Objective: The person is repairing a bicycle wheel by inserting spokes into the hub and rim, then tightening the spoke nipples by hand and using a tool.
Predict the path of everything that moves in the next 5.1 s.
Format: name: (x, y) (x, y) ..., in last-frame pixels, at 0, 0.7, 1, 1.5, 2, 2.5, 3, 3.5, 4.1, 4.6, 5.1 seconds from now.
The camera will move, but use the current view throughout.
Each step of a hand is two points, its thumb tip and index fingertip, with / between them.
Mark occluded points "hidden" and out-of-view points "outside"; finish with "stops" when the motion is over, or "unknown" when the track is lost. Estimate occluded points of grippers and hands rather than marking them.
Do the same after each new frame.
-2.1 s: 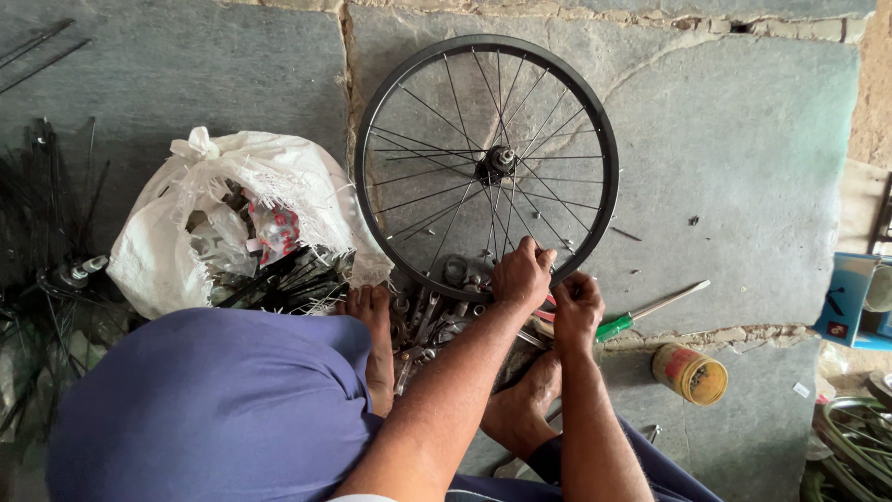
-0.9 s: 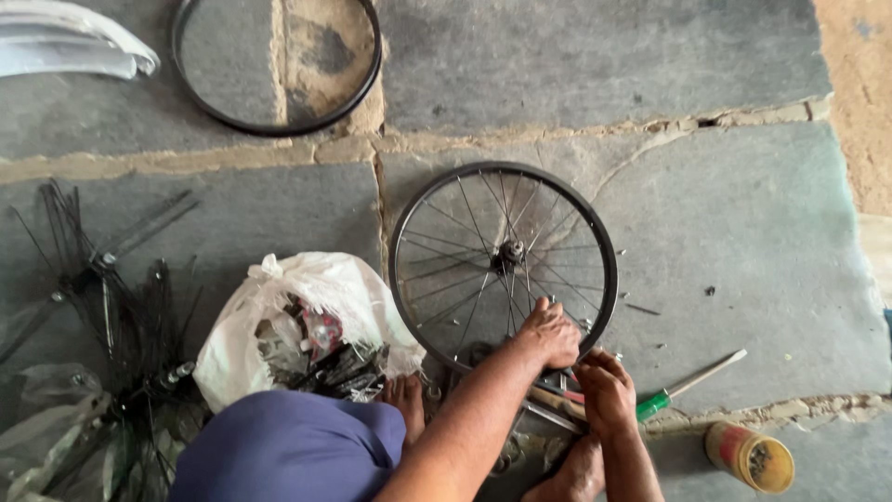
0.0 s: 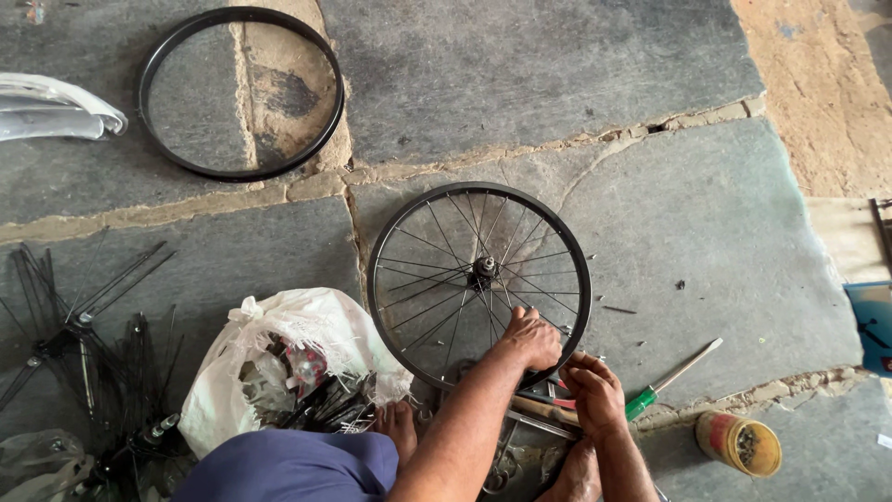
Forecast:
black spoked bicycle wheel: (481, 280) (485, 284) (483, 297) (485, 309) (480, 315) (475, 279) stops
left hand: (550, 348)/(542, 351) (555, 357)/(556, 355) (565, 365)/(555, 361) (536, 391)/(518, 381) (549, 379)/(537, 373) (554, 348)/(545, 346) (551, 339)/(543, 338) (550, 337)/(541, 337) (548, 340)/(539, 340) stops
right hand: (578, 369)/(575, 355) (583, 373)/(578, 361) (581, 389)/(575, 370) (580, 395)/(574, 379) unknown

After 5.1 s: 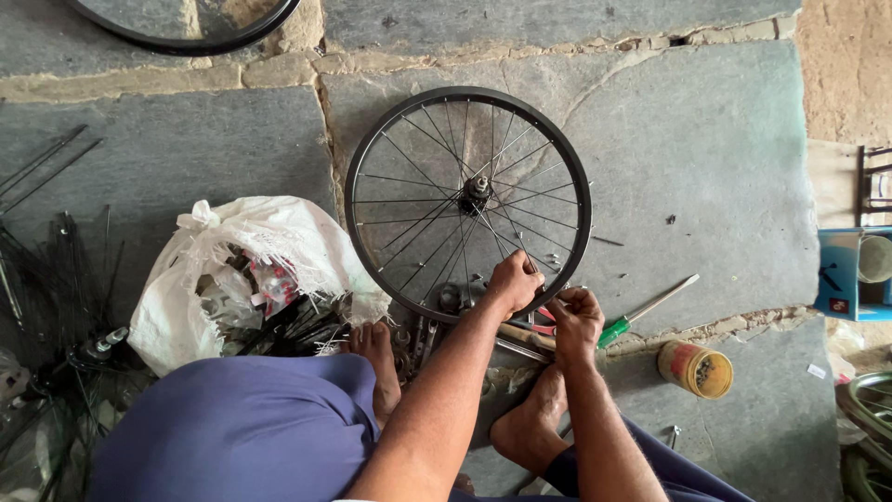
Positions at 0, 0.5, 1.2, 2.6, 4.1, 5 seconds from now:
black spoked bicycle wheel: (471, 199) (477, 198) (468, 215) (463, 217) (471, 220) (464, 217)
left hand: (541, 278)/(531, 276) (546, 264)/(538, 266) (550, 287)/(548, 276) (549, 285)/(539, 280) (484, 148)/(475, 114) (476, 113)/(485, 101)
right hand: (550, 297)/(562, 295) (555, 298)/(558, 292) (555, 292)/(557, 283) (551, 300)/(554, 291) (561, 282)/(568, 275) (552, 274)/(562, 265)

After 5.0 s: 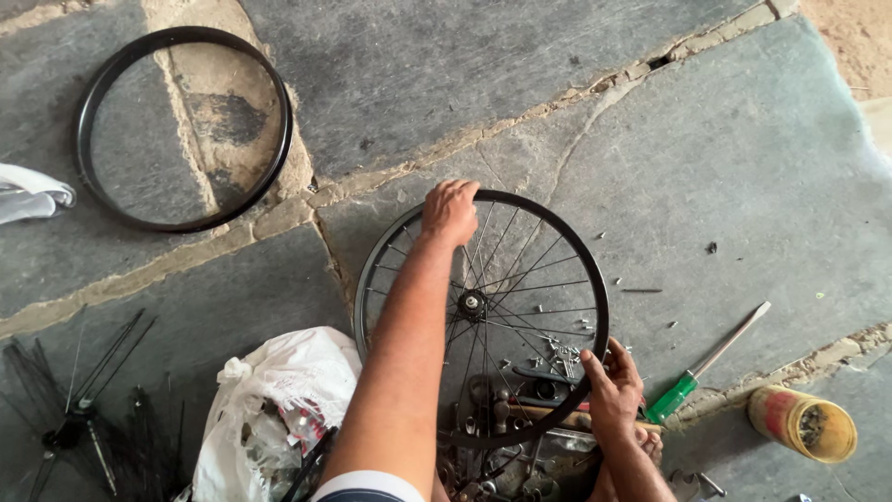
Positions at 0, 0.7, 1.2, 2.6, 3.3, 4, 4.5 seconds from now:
black spoked bicycle wheel: (479, 312) (480, 312) (479, 313) (469, 311) (467, 293) (471, 299) (463, 289)
left hand: (466, 204)/(473, 189) (512, 201)/(521, 200) (530, 204)/(536, 210) (574, 353)/(568, 348) (510, 320)/(502, 318) (482, 349)/(466, 317) (527, 357)/(513, 355)
right hand: (588, 355)/(601, 337) (585, 357)/(598, 337) (582, 355)/(597, 334) (581, 357)/(572, 365) (559, 359)/(558, 364) (565, 355)/(562, 361) (553, 351)/(554, 350)

